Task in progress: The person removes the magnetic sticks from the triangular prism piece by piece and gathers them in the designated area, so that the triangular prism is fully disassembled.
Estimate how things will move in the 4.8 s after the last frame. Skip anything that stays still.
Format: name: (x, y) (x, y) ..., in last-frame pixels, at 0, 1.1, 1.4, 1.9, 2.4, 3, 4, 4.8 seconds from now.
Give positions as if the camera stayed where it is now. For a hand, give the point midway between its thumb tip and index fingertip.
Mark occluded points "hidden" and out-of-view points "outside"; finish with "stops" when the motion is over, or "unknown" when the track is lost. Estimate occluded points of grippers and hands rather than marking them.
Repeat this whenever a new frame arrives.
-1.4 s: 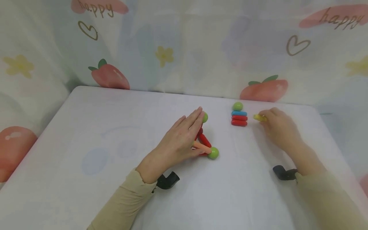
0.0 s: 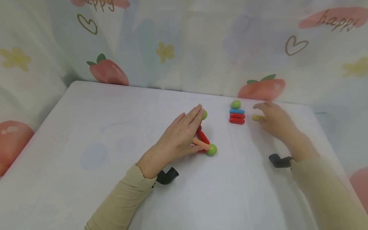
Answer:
long peach magnetic stick: (199, 143) (199, 143) (199, 143) (199, 144) (198, 144) (197, 145) (216, 133) (221, 132)
left hand: (209, 129) (211, 129) (208, 123) stops
right hand: (262, 114) (226, 133) (214, 143) (202, 146) (202, 147) (202, 149) (218, 139) (225, 136)

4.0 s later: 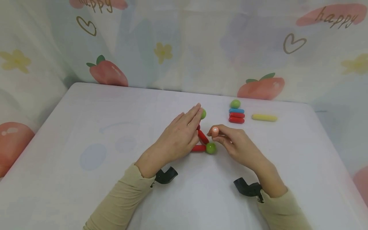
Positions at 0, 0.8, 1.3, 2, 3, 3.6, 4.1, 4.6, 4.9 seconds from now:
long peach magnetic stick: (215, 132) (220, 131) (231, 127) (243, 122) (257, 118) (257, 118) (256, 120) (260, 122) (260, 122)
right hand: (217, 138) (224, 135) (235, 131) (247, 126) (264, 122) (264, 122) (265, 121) (253, 120) (245, 124)

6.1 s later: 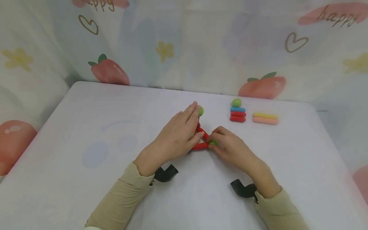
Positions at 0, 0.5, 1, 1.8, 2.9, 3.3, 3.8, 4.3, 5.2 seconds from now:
green magnetic ball: hidden (201, 144) (202, 145) (223, 134) (225, 131) (225, 129) (225, 129) (233, 125) (242, 120)
short red magnetic stick: hidden (201, 152) (207, 148) (217, 141) stops
long lime magnetic stick: hidden (198, 129) (198, 130) (207, 131) (210, 129) stops
left hand: (207, 120) (201, 117) (203, 119) (203, 130) (213, 130) (212, 129) (213, 129) (213, 129) (211, 123)
right hand: (215, 145) (222, 135) (205, 147) (226, 137) (226, 135) (226, 133) (227, 130) (235, 125) (243, 121)

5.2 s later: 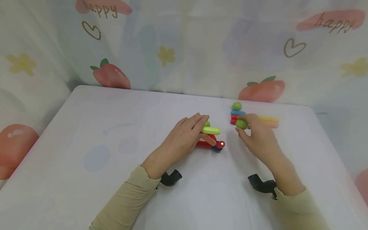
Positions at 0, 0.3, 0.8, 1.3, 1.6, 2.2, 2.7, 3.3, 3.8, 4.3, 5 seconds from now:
green magnetic ball: (242, 123) (250, 118) (255, 110) (251, 106) (250, 103) (245, 105) (248, 107) stops
right hand: (243, 125) (252, 118) (256, 112) (253, 109) (253, 108) (248, 108) (252, 105) (255, 110) (245, 123) (228, 143) (224, 147)

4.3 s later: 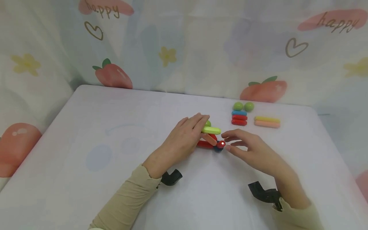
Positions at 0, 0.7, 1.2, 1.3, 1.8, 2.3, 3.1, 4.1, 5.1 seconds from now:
short red magnetic stick: (221, 144) (221, 144) (221, 142) (222, 140) (223, 138) (224, 136) (227, 132) (240, 126) (237, 124)
right hand: (229, 143) (225, 147) (225, 144) (225, 144) (226, 140) (226, 138) (227, 135) (243, 128) (243, 126)

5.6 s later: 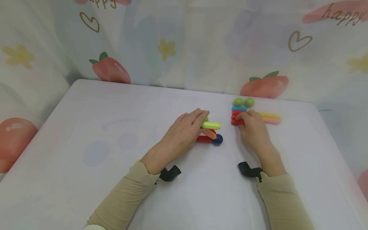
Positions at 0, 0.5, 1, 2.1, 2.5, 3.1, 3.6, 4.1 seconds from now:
long lime magnetic stick: (210, 125) (211, 126) (211, 126) (211, 126) (218, 123) (231, 121) (238, 125) (252, 126)
right hand: (244, 123) (245, 120) (224, 124) (214, 128) (219, 125) (232, 120) (240, 128) (255, 128)

